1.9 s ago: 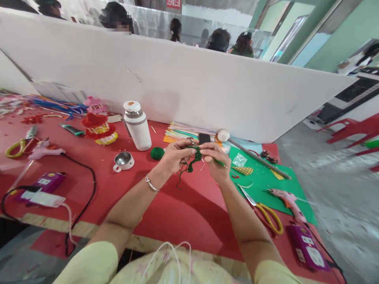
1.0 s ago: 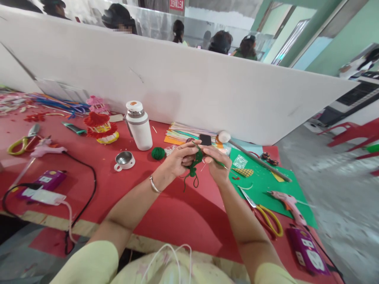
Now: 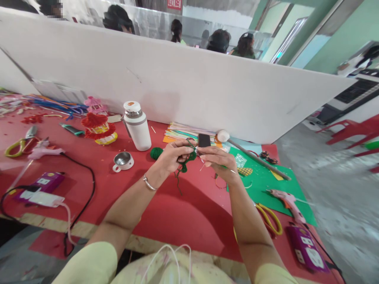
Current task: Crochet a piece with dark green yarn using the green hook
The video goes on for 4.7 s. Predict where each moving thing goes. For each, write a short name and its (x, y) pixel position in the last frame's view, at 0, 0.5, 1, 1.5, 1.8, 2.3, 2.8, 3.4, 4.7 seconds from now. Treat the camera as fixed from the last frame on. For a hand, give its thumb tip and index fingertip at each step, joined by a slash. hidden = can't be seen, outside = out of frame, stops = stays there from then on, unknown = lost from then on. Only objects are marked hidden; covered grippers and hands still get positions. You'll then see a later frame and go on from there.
green crochet hook: (219, 164) (219, 168) (219, 167) (226, 157) (215, 160) (218, 159) (220, 156) (219, 156) (221, 153)
right hand: (204, 165)/(201, 159) (204, 166)/(200, 160) (203, 165)/(198, 160) (217, 151)/(211, 151) (205, 152)/(200, 152) (222, 148)/(207, 153) (238, 151)/(214, 150) (234, 152)/(211, 152) (235, 146)/(216, 148)

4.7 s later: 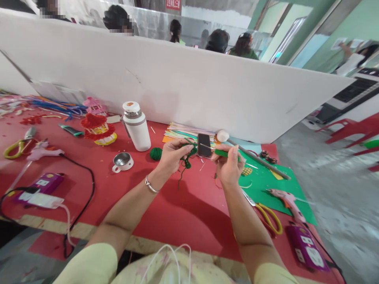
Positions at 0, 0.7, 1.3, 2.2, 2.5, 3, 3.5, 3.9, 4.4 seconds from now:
green crochet hook: (221, 153) (216, 155) (216, 156) (213, 166) (215, 167) (218, 169) (218, 151) stops
right hand: (234, 146)/(216, 148) (227, 149)/(211, 150) (225, 150)/(209, 150) (205, 159)/(201, 153) (206, 159)/(201, 155) (210, 160)/(205, 156) (228, 141)/(214, 147) (226, 141)/(213, 148) (224, 142)/(211, 149)

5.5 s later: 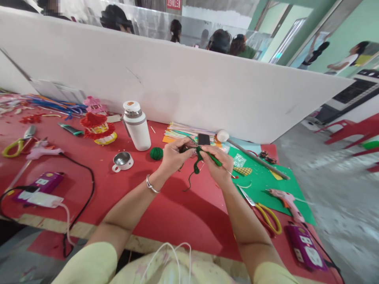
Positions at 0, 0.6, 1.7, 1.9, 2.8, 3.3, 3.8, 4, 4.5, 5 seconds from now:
green crochet hook: (213, 159) (212, 153) hidden hidden (212, 160) (207, 162) (209, 160) (213, 162) (218, 164) (219, 166)
dark green crochet piece: (197, 159) (199, 164) (192, 153) (193, 155) (196, 163) (189, 154) (191, 158) (189, 160) (190, 161) (189, 164)
right hand: (202, 154)/(201, 149) (210, 150)/(207, 151) (199, 161)/(193, 155) (197, 161)/(191, 156) (201, 158)/(197, 153) (198, 158)/(195, 151) (200, 161)/(197, 155) (203, 163)/(200, 155) (204, 164)/(202, 157) (204, 167)/(202, 159)

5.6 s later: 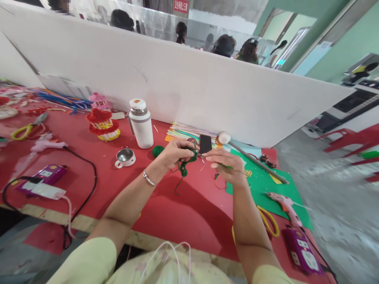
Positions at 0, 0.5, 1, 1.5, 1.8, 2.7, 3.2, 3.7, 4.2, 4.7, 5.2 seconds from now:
green crochet hook: (224, 166) (221, 166) (223, 166) (225, 161) (222, 156) (218, 159) (207, 160) (214, 157) (218, 156) (219, 158) (220, 164)
dark green crochet piece: (186, 163) (186, 164) (185, 164) (189, 163) (188, 161) (192, 160) (193, 154) (193, 159) (192, 161) (191, 162) (187, 163)
left hand: (195, 154)/(197, 149) (196, 156)/(199, 150) (195, 156)/(198, 150) (199, 153)/(201, 148) (197, 151)/(198, 145) (199, 148)/(198, 142) (198, 146)/(196, 144) (197, 146)/(196, 141) (197, 149)/(198, 142) (197, 149)/(197, 143) (194, 151)/(197, 144)
right hand: (210, 166)/(206, 160) (207, 166)/(207, 164) (211, 165)/(207, 165) (216, 160)/(212, 159) (216, 152)/(211, 153) (205, 154)/(208, 151) (198, 156)/(200, 150) (204, 154)/(205, 148) (208, 156)/(208, 150) (209, 157)/(209, 153) (207, 162)/(205, 159)

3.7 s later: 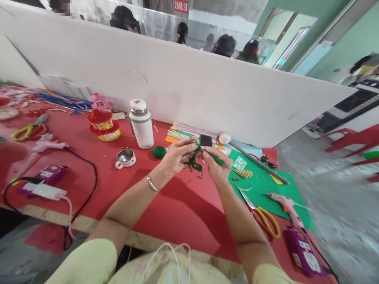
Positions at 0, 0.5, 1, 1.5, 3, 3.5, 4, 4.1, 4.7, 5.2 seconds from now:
green crochet hook: (215, 158) (218, 157) (220, 158) (221, 165) (225, 160) (219, 161) (213, 162) (215, 162) (219, 161) (225, 160)
left hand: (198, 147)/(196, 142) (197, 150)/(198, 143) (197, 150)/(198, 144) (194, 152)/(197, 144) (197, 153)/(199, 144) (199, 155)/(201, 146) (201, 152)/(200, 142) stops
right hand: (204, 154)/(205, 149) (208, 157)/(209, 151) (209, 158)/(210, 154) (208, 163)/(206, 160) (213, 157)/(213, 154) (208, 159)/(208, 155) (201, 159)/(203, 156) (203, 158)/(204, 156) (206, 156)/(208, 154) (211, 154)/(211, 153)

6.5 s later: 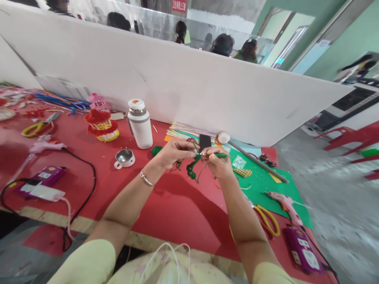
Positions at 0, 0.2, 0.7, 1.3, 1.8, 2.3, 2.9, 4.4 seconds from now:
green crochet hook: (218, 155) (219, 156) (217, 160) (214, 164) (214, 156) (213, 163) (206, 164) (222, 158)
dark green crochet piece: (192, 166) (189, 166) (196, 157) (191, 163) (190, 159) (193, 156) (194, 156) (186, 162)
left hand: (197, 155)/(198, 149) (197, 156)/(198, 152) (198, 150)/(195, 146) (195, 157)/(195, 154) (198, 152)/(196, 147) (198, 147)/(194, 143) (200, 147)/(196, 145) (191, 155)/(195, 151)
right hand: (209, 156)/(207, 153) (208, 157)/(207, 157) (199, 161)/(196, 157) (203, 163)/(201, 161) (204, 154)/(201, 151) (201, 154)/(200, 151) (199, 155)/(196, 151) (211, 158)/(207, 157)

